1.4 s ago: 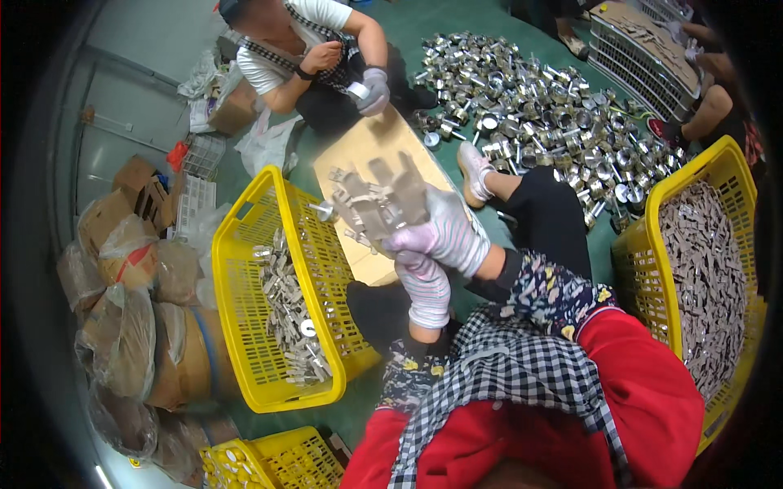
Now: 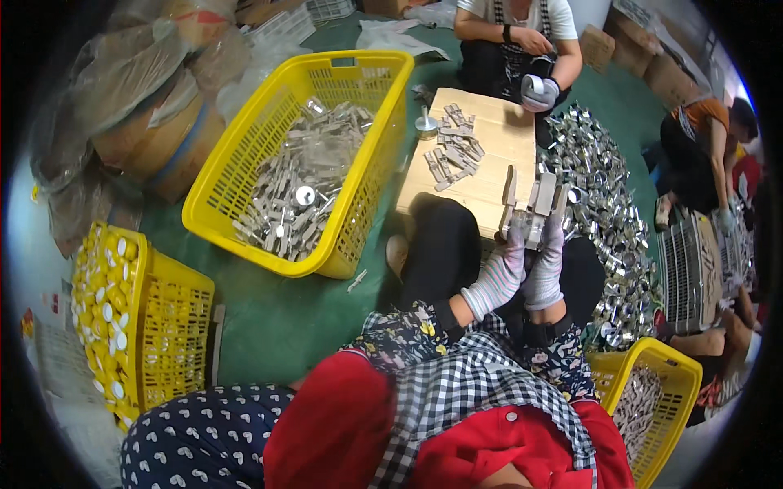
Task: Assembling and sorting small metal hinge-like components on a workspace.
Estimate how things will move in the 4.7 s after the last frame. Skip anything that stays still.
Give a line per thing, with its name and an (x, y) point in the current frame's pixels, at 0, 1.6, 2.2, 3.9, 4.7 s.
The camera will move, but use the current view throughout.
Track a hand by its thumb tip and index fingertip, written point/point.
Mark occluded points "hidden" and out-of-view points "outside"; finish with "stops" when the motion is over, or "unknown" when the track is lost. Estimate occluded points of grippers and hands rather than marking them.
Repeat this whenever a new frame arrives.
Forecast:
left hand: (524, 260)/(520, 242) (496, 105)/(497, 136) (527, 127)/(523, 132) (502, 248)/(503, 248) (508, 244)/(506, 257)
right hand: (558, 220)/(536, 205) (576, 268)/(562, 266) (577, 267)/(565, 265) (496, 178)/(497, 162) (528, 217)/(527, 220)

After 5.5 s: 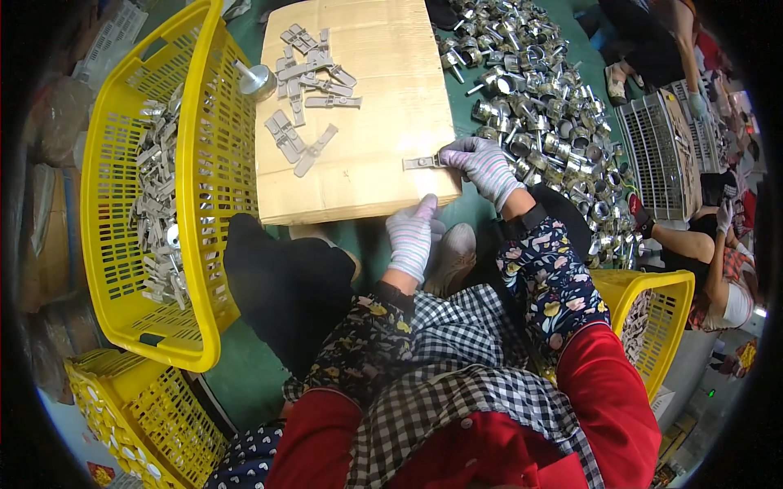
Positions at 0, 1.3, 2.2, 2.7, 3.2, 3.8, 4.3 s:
flat metal latch: (316, 150) (316, 150) (316, 150) (323, 143) (371, 159) (426, 134) (423, 139)
left hand: (432, 197)/(436, 209) (433, 195)/(436, 208) (435, 192)/(438, 203) (451, 222)/(447, 213) (441, 209)/(436, 203) (429, 192)/(430, 201) (427, 192)/(431, 203)
right hand: (442, 154)/(446, 154) (445, 156)/(455, 159) (447, 158)/(465, 145) (305, 170)/(304, 160) (397, 155)/(390, 137) (441, 130)/(444, 126) (436, 133)/(439, 131)

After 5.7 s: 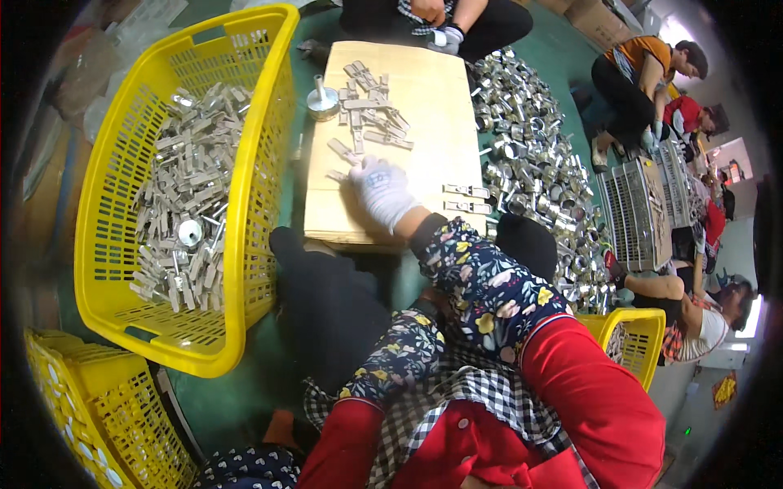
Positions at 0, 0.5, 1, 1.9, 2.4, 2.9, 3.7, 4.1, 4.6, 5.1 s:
flat metal latch: (346, 153) (413, 188) (454, 170) (458, 173) (470, 171) stops
flat metal latch: (389, 141) (389, 141) (389, 141) (389, 141) (389, 141) (390, 166) (459, 145) (454, 155) stops
left hand: (452, 247)/(461, 249) (460, 234)/(460, 242) (451, 236)/(453, 247) (455, 237)/(454, 248) (460, 235)/(462, 248) (435, 241)/(444, 237) (456, 238)/(456, 250) stops
right hand: (362, 179)/(362, 172) (431, 182)/(424, 169) (463, 168)/(462, 166) (464, 170)/(467, 172) (474, 163)/(480, 149) (397, 187)/(403, 184) (472, 147)/(469, 145) (464, 153)/(464, 153) (462, 153)/(463, 155) (469, 154)/(479, 151)

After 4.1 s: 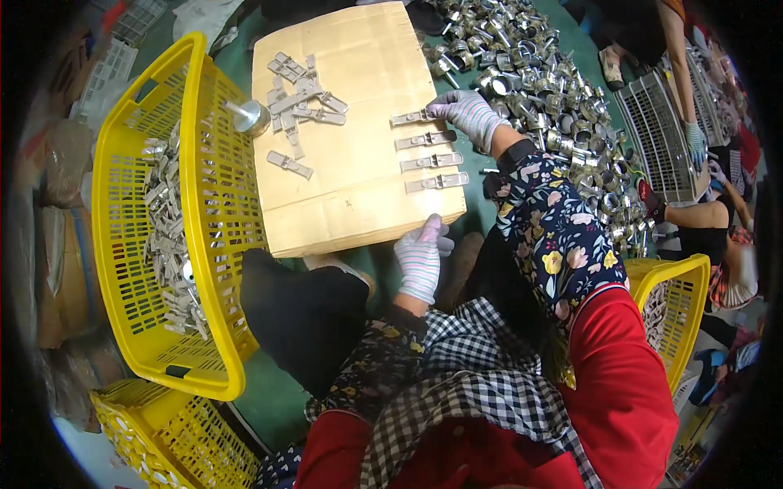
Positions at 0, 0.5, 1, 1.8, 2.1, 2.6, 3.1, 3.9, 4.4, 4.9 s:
flat metal latch: (290, 165) (290, 165) (290, 165) (323, 195) (303, 214) (412, 98) (412, 102) stops
flat metal latch: (292, 137) (292, 137) (292, 137) (292, 137) (292, 137) (292, 137) (292, 137) (292, 137) (306, 197) (332, 158)
left hand: (436, 217)/(442, 228) (436, 217)/(442, 227) (440, 216)/(447, 226) (441, 214)/(457, 201) (420, 221)/(431, 211) (438, 220)/(444, 231) (438, 220)/(445, 232) (443, 221)/(450, 231) (449, 218)/(457, 203) (438, 224)/(444, 228)
right hand: (429, 111)/(432, 110) (427, 111)/(431, 112) (433, 112)/(446, 103) (330, 181)/(324, 159) (321, 196)/(328, 188) (425, 94)/(428, 92) (424, 96)/(427, 95) (394, 101)/(396, 83) (325, 190)/(329, 179) (353, 158)/(356, 148)

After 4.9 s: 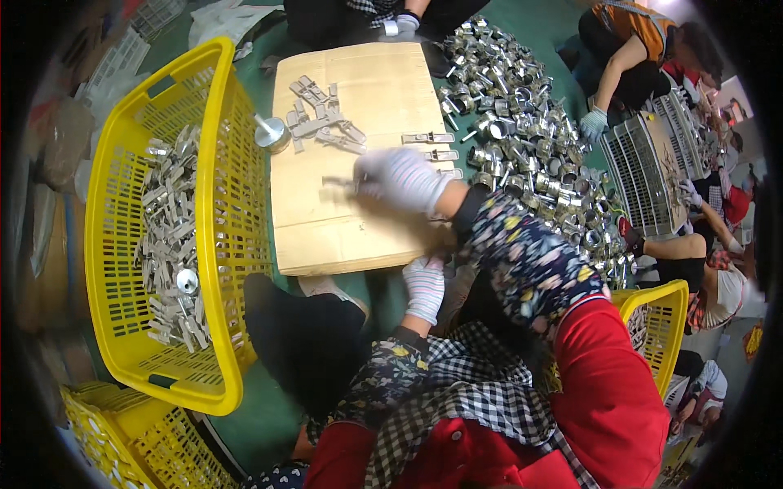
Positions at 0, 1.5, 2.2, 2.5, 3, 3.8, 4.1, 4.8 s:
flat metal latch: (346, 186) (413, 121) (420, 133) stops
round metal holder with a stem: hidden hidden hidden (480, 221) (553, 177) (422, 202) stops
left hand: (432, 255)/(436, 260) (434, 255)/(440, 267) (426, 254)/(430, 263) (423, 254)/(426, 269) (427, 248)/(432, 262) (442, 243)/(451, 256) stops
right hand: (362, 187)/(365, 178) (424, 119)/(425, 118) (504, 179)/(510, 173) (462, 229)/(477, 224) (547, 178)/(544, 168) (430, 213)/(413, 175) (437, 216)/(420, 178) (441, 218)/(419, 181)

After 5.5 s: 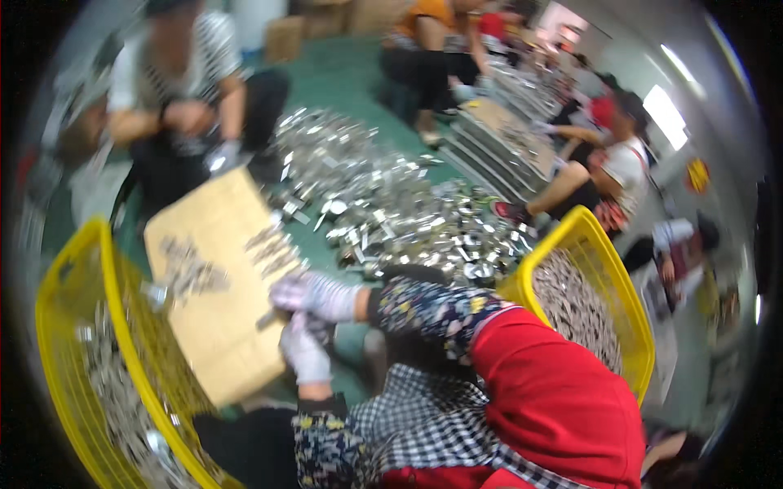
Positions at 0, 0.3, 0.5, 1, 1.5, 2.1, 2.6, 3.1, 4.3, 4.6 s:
round metal holder with a stem: (281, 312) (269, 313) (289, 293) (290, 294) (286, 276) (277, 256) (270, 241) (266, 241) (253, 212) (244, 192)
left hand: (301, 305)/(315, 312) (265, 288)/(278, 298) (290, 307)/(246, 270) (307, 304)/(280, 291) (299, 282)/(283, 283) (278, 253)/(277, 266) (263, 242)/(263, 242) (235, 217)/(242, 263) (242, 198)/(243, 211) (231, 178)/(239, 200)
right hand: (302, 311)/(279, 299) (283, 307)/(276, 300) (306, 300)/(282, 284) (296, 292)/(284, 277) (301, 297)/(277, 255) (277, 271)/(275, 237) (275, 256)/(268, 222) (278, 245)/(264, 219) (257, 225)/(263, 207) (251, 201)/(246, 179)

